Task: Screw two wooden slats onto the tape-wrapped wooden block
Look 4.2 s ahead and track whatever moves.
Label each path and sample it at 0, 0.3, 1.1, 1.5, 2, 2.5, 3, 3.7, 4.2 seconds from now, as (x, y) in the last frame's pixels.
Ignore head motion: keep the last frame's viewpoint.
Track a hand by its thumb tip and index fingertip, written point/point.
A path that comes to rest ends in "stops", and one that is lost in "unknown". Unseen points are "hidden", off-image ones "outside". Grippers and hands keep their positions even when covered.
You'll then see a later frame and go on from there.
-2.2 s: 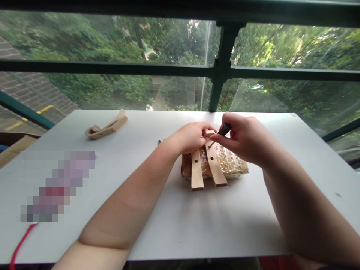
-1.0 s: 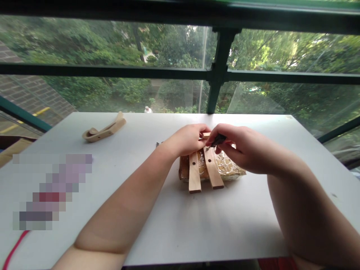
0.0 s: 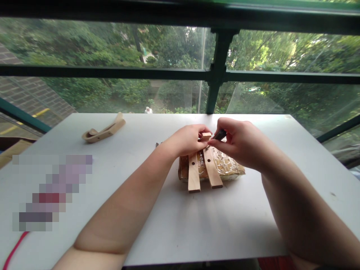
right hand: (212, 142)/(224, 140) (212, 138)/(222, 137) (218, 143)/(208, 137) (209, 142)/(216, 140) (209, 135)/(221, 139) (208, 138)/(206, 131) (216, 145)/(208, 141) (213, 139)/(214, 143) (209, 141)/(206, 143)

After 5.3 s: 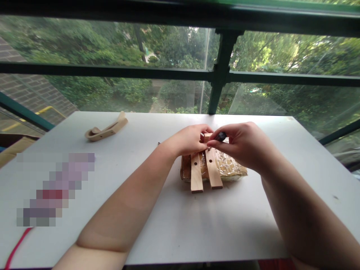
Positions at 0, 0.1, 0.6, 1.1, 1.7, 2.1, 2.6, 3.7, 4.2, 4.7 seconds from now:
left hand: (209, 147)/(212, 139) (208, 146)/(212, 139) (206, 140)/(213, 141) (208, 139)/(212, 138) (208, 141)/(211, 140) (206, 143)/(212, 142) (208, 143)/(210, 139) (208, 143)/(215, 140) (206, 142)/(211, 142) (210, 143)/(212, 140)
right hand: (210, 144)/(215, 146) (210, 139)/(216, 144) (215, 140)/(205, 131) (219, 142)/(217, 140) (214, 135)/(221, 134) (219, 147)/(211, 143) (211, 143)/(225, 139) (214, 147)/(219, 144) (213, 141)/(212, 136) (213, 145)/(220, 141)

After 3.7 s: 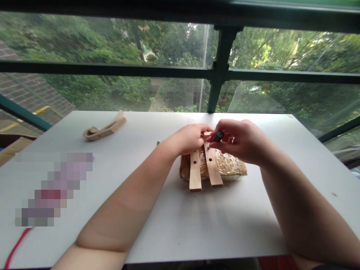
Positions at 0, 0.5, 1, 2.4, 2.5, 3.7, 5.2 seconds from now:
small black-handled screwdriver: (217, 137) (217, 132) (217, 136) (216, 130) (214, 133) (216, 136) (219, 129)
right hand: (213, 145)/(218, 142) (212, 140)/(212, 134) (213, 144)/(219, 140) (210, 136)/(213, 131) (215, 142)/(207, 133) (217, 147)/(209, 142) (212, 134)/(228, 133)

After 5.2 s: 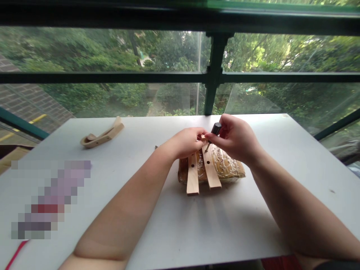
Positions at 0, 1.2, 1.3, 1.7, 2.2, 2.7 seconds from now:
small black-handled screwdriver: (214, 132) (244, 151) (244, 152) (247, 153) (249, 149) (250, 149)
tape-wrapped wooden block: (215, 166) (224, 165) (223, 165) (223, 164) (217, 156) (217, 165)
curved wooden slat: (209, 164) (210, 160) (210, 159) (209, 154) (206, 135) (210, 163)
curved wooden slat: (192, 170) (192, 170) (192, 170) (197, 151) (188, 138) (194, 167)
left hand: (203, 142)/(208, 142) (209, 193)/(217, 174) (208, 183)/(218, 174) (204, 177)/(211, 168) (205, 141)/(199, 135) (187, 192)/(190, 172)
right hand: (208, 136)/(223, 135) (241, 155)/(236, 153) (241, 154)/(236, 153) (241, 155)/(237, 153) (243, 152)/(241, 148) (246, 155)/(243, 148)

